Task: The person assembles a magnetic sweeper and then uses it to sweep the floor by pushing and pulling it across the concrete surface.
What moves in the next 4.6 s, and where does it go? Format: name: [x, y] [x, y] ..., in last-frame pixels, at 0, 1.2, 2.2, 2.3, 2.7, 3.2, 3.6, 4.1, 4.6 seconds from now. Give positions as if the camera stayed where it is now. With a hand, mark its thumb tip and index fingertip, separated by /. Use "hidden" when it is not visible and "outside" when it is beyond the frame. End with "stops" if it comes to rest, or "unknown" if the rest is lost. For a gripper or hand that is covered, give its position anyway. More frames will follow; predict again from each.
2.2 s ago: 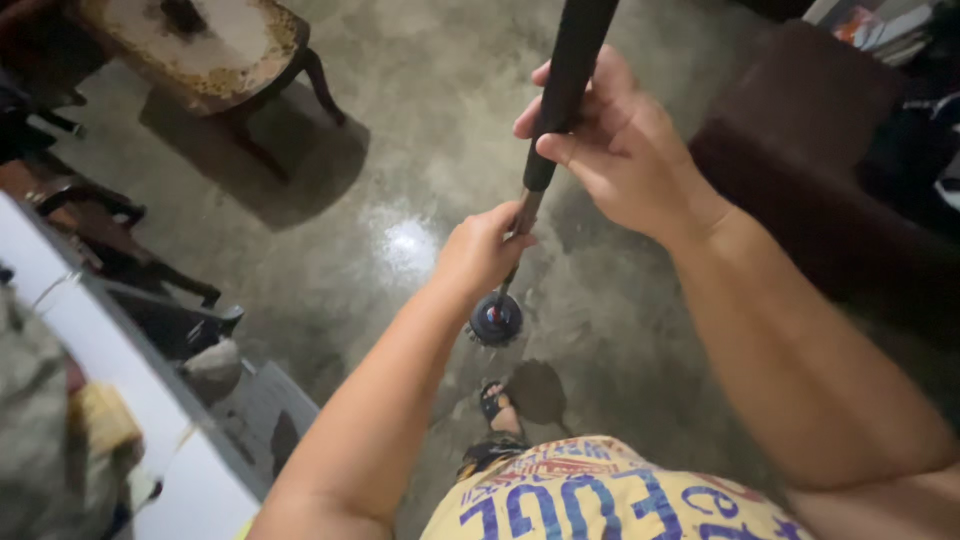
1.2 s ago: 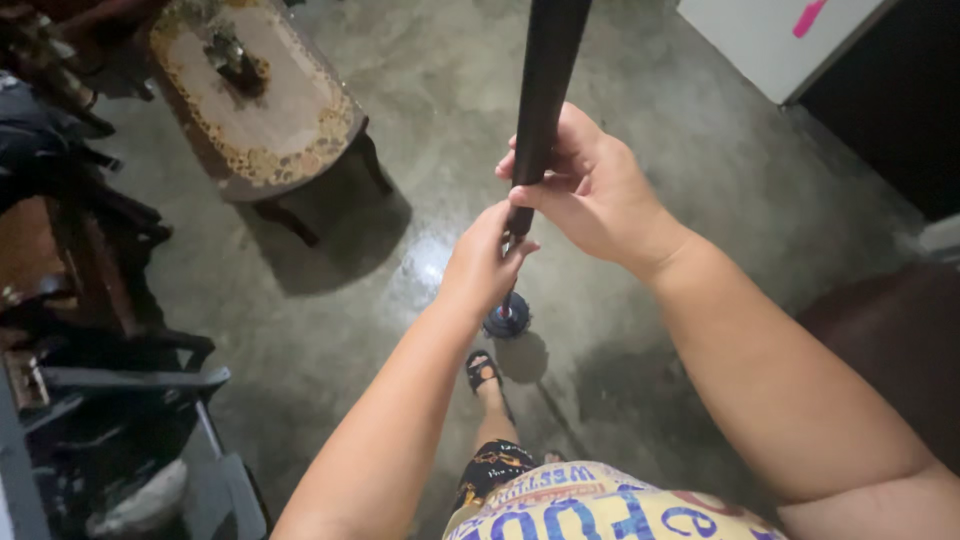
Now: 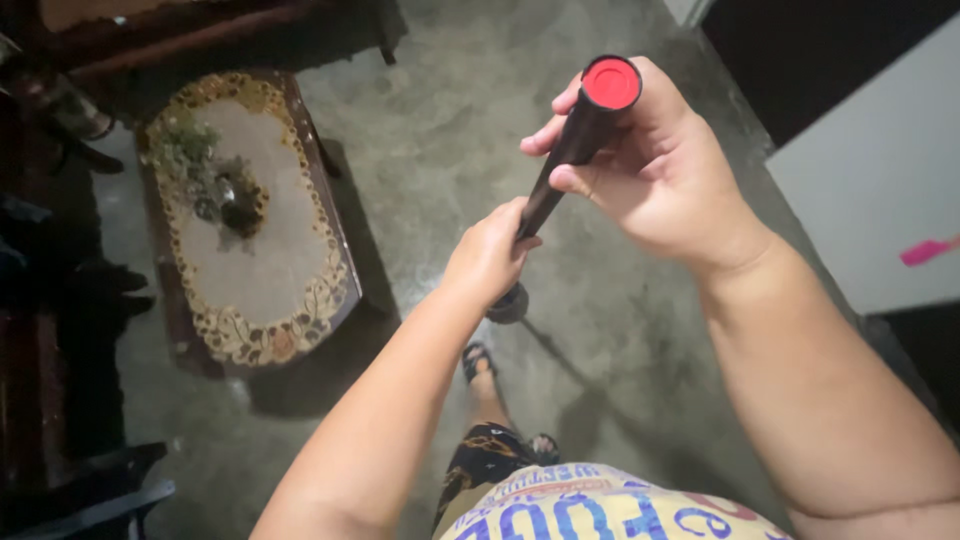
long-handled sweeper with round black head: [534, 214] outside outside outside outside outside outside outside outside
left hand: [539, 244]/[533, 208] outside outside outside outside outside outside outside outside
right hand: [559, 177]/[576, 110] outside outside outside outside outside outside outside outside

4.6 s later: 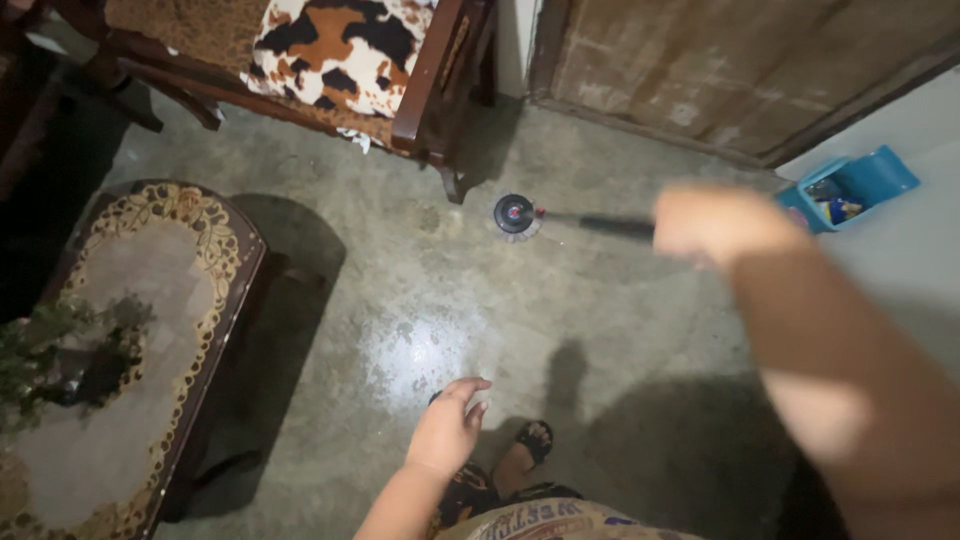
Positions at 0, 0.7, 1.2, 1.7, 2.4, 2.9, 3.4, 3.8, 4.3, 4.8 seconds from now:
long-handled sweeper with round black head: [593, 224] [583, 292] [554, 229] [573, 335] [594, 345] [618, 213] [639, 270] [668, 312] [680, 245] [694, 399]
left hand: [482, 405]/[484, 385] [472, 435]/[476, 415] [459, 342]/[462, 328] [443, 258]/[452, 237] [447, 258]/[458, 233] [485, 271]/[496, 250] [540, 271]/[551, 245] [584, 286]/[599, 261] [588, 287]/[601, 265] [615, 299]/[629, 276]
right hand: [672, 244]/[670, 248] [642, 406]/[644, 364] [607, 305]/[604, 277] [628, 477]/[630, 441] [625, 489]/[629, 452] [634, 304]/[646, 281] [663, 371]/[663, 355] [681, 439]/[697, 396] [688, 335]/[695, 323] outside/[740, 528]

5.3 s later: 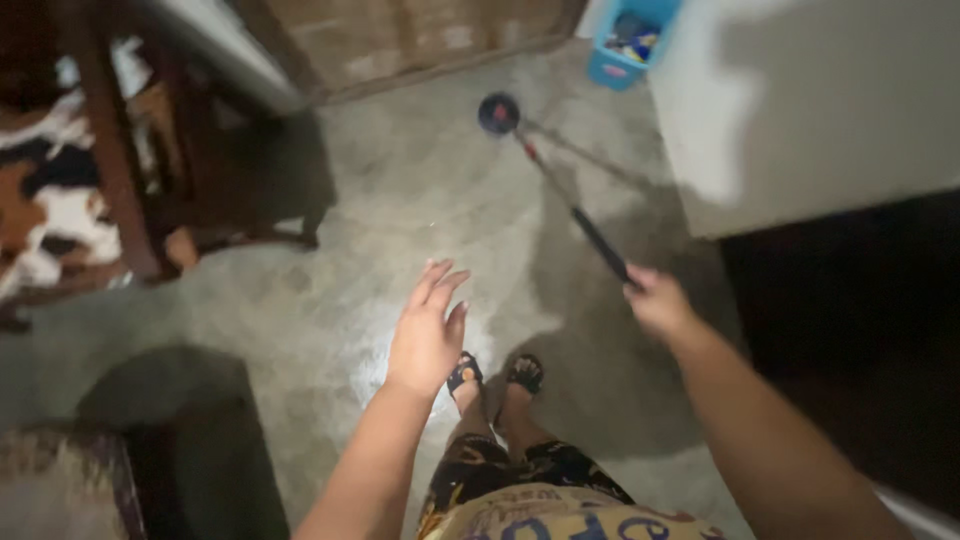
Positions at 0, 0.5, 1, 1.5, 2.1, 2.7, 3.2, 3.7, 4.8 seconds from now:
long-handled sweeper with round black head: [570, 202] [585, 251] [613, 325] [610, 191] [693, 312] [719, 335] [718, 269] [731, 243] [744, 386]
left hand: [465, 308]/[469, 276] [470, 288]/[477, 255] [461, 291]/[470, 257] [493, 300]/[503, 269] [611, 320]/[622, 291] [632, 322]/[644, 292] [658, 336]/[671, 307] [678, 335]/[689, 308] [684, 368]/[701, 341]
right hand: [626, 288]/[627, 265] [633, 352]/[636, 326] [672, 462]/[674, 436] [646, 273]/[649, 256] [753, 434]/[753, 398] [785, 466]/[783, 435] [758, 372]/[761, 343] [769, 338]/[773, 313] [818, 530]/[816, 486]

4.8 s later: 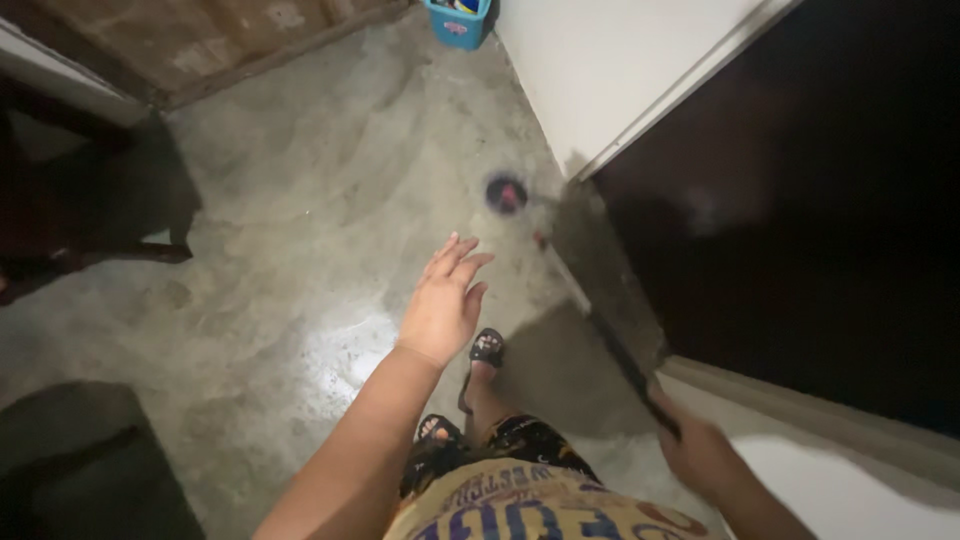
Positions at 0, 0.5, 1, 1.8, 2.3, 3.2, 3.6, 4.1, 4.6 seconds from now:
long-handled sweeper with round black head: [583, 303] [514, 239] [475, 313] [385, 317] [455, 360] [358, 368] [150, 371] [293, 296] [139, 344]
left hand: [481, 287]/[490, 257] [396, 416]/[397, 386] [388, 460]/[379, 435] [397, 475]/[376, 459] [368, 491]/[342, 478] outside outside [117, 513]/[83, 507] [96, 517]/[64, 509]
right hand: [654, 420]/[655, 382] [568, 318]/[578, 284] [562, 375]/[554, 335] [484, 334]/[467, 310] [588, 357]/[557, 337] [481, 347]/[452, 332] [233, 334]/[210, 324] [397, 236]/[375, 237] [243, 312]/[221, 306]

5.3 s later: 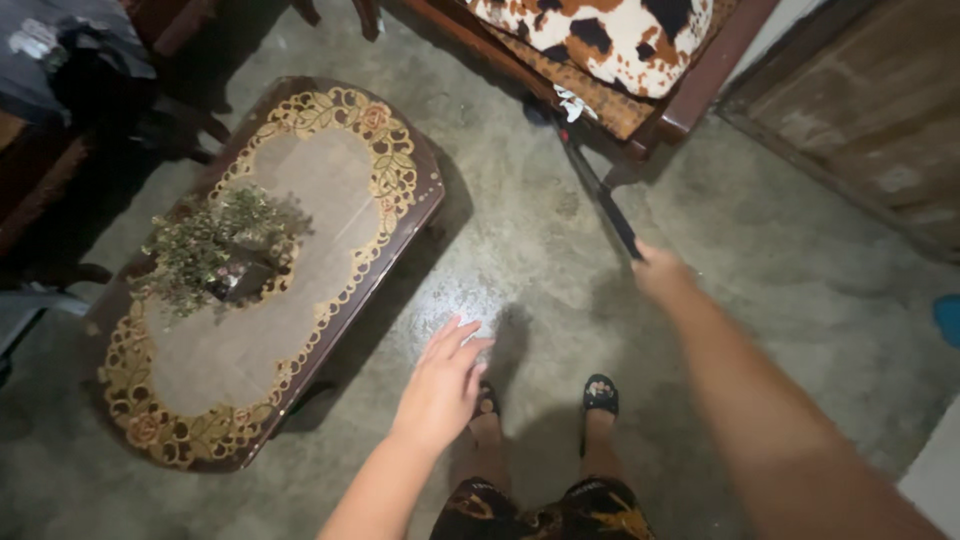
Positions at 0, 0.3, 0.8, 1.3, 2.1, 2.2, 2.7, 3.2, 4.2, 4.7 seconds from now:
long-handled sweeper with round black head: [597, 186] [603, 280] [593, 229] [585, 445] [542, 449] [524, 414] [496, 537] [470, 421] [508, 478] [541, 496]
left hand: [482, 367]/[491, 342] [489, 372]/[499, 347] [485, 386]/[497, 362] [509, 468]/[521, 442] outside/[455, 522] outside/[445, 519] outside outside outside outside/[353, 539]
right hand: [636, 259]/[637, 242] [649, 404]/[652, 373] [622, 313]/[629, 288] outside outside [573, 531]/[574, 493] outside [497, 532]/[508, 500] outside outside

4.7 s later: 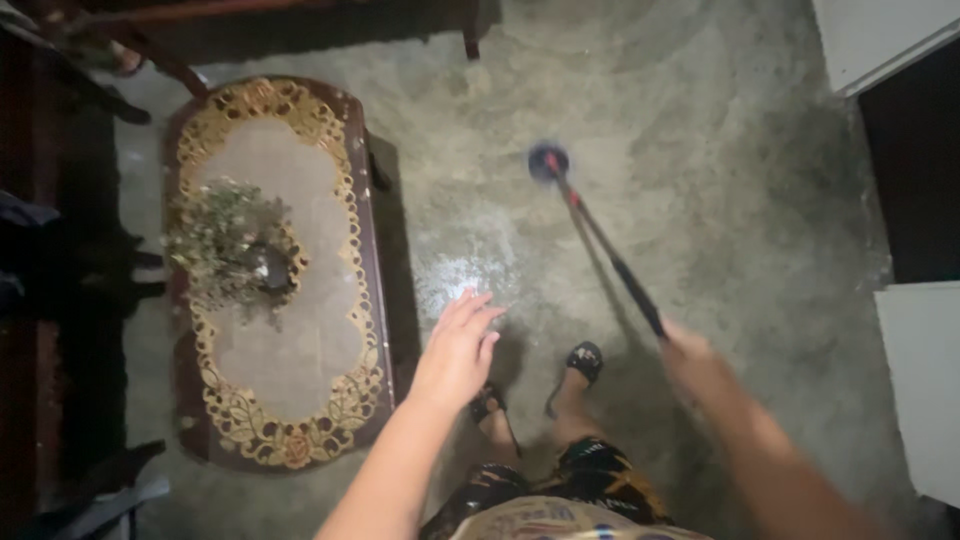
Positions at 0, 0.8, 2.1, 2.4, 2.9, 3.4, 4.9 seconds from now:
long-handled sweeper with round black head: [610, 252] [664, 237] [719, 199] [733, 276] [767, 127] [809, 234] [855, 301]
left hand: [492, 337]/[499, 312] [581, 283]/[588, 258] [647, 198]/[662, 175] [654, 156]/[669, 135] [716, 177]/[729, 157] [788, 168]/[802, 146] [807, 156]/[826, 139]
right hand: [670, 345]/[662, 330] [722, 335]/[718, 312] [772, 300]/[777, 275] [821, 398]/[815, 371] [807, 207]/[806, 187] [888, 335]/[872, 310] [927, 380]/[923, 356]

